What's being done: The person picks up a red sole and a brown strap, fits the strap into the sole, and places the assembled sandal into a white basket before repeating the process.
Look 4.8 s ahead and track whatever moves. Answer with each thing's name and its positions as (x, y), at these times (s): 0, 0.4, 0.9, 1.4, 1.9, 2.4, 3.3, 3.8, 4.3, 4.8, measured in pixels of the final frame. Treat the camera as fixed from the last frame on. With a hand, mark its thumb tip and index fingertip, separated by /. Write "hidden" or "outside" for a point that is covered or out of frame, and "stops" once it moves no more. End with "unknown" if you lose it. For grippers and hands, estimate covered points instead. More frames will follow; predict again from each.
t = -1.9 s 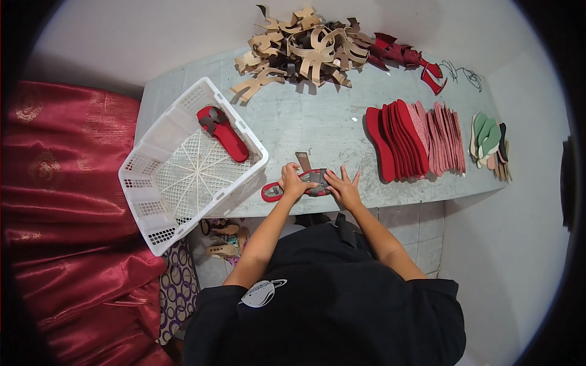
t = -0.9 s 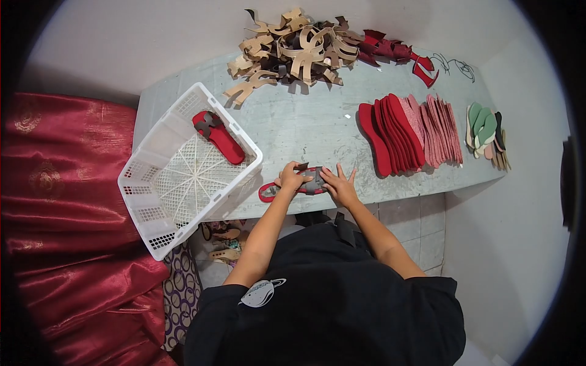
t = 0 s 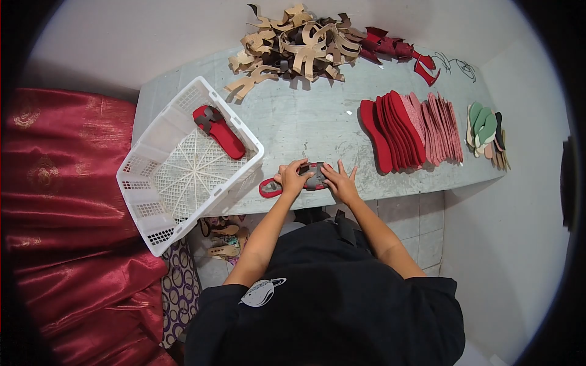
red sandal with brown strap: (296, 180) (296, 181) (295, 181) (296, 180) (295, 181) (295, 178) (309, 178) (305, 187) (298, 190) (287, 195)
left hand: (314, 175)/(306, 160) (313, 175)/(308, 163) (305, 179)/(308, 166) (311, 179)/(312, 169) (320, 193)/(310, 172) (315, 188)/(310, 166) (310, 182)/(317, 173) (310, 187)/(309, 179) (305, 184)/(300, 161) (295, 188)/(288, 160)

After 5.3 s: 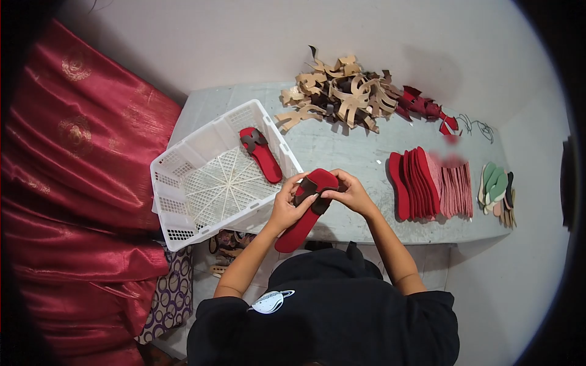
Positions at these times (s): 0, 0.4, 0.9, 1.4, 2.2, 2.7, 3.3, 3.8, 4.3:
red sandal with brown strap: (307, 209) (281, 176) (249, 141) (260, 149) (262, 154) stops
red sole: (429, 180) (429, 180) (429, 180) (429, 180) (429, 180) (429, 180) (425, 172) (425, 175) (428, 163)
left hand: (315, 197)/(307, 172) (276, 157)/(257, 138) (234, 122)/(216, 120) (250, 134)/(235, 130) (254, 140)/(238, 135) (274, 114)/(244, 111) (404, 190)/(402, 161) (408, 195)/(408, 167) (400, 186)/(397, 162)
right hand: (324, 195)/(324, 182) (308, 174)/(306, 148) (292, 179)/(285, 164) (288, 185)/(282, 166) unknown

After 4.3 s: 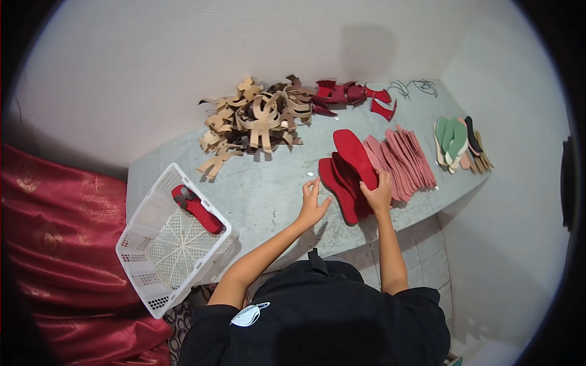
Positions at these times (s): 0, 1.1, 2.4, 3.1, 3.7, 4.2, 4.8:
red sole: (356, 159) (220, 174) (227, 173) (250, 208) (248, 225) stops
dark H-shaped strap: hidden hidden (202, 117) (248, 185) (244, 207) stops
left hand: (330, 198)/(318, 175) (210, 173)/(220, 172) (222, 178)/(226, 172) (244, 217)/(253, 205) (241, 225)/(253, 223) stops
right hand: (362, 184)/(374, 168) (248, 170)/(245, 160) (223, 101)/(225, 104) (287, 170)/(277, 178) (274, 196)/(269, 194) (273, 200)/(270, 194) (257, 223)/(250, 212)

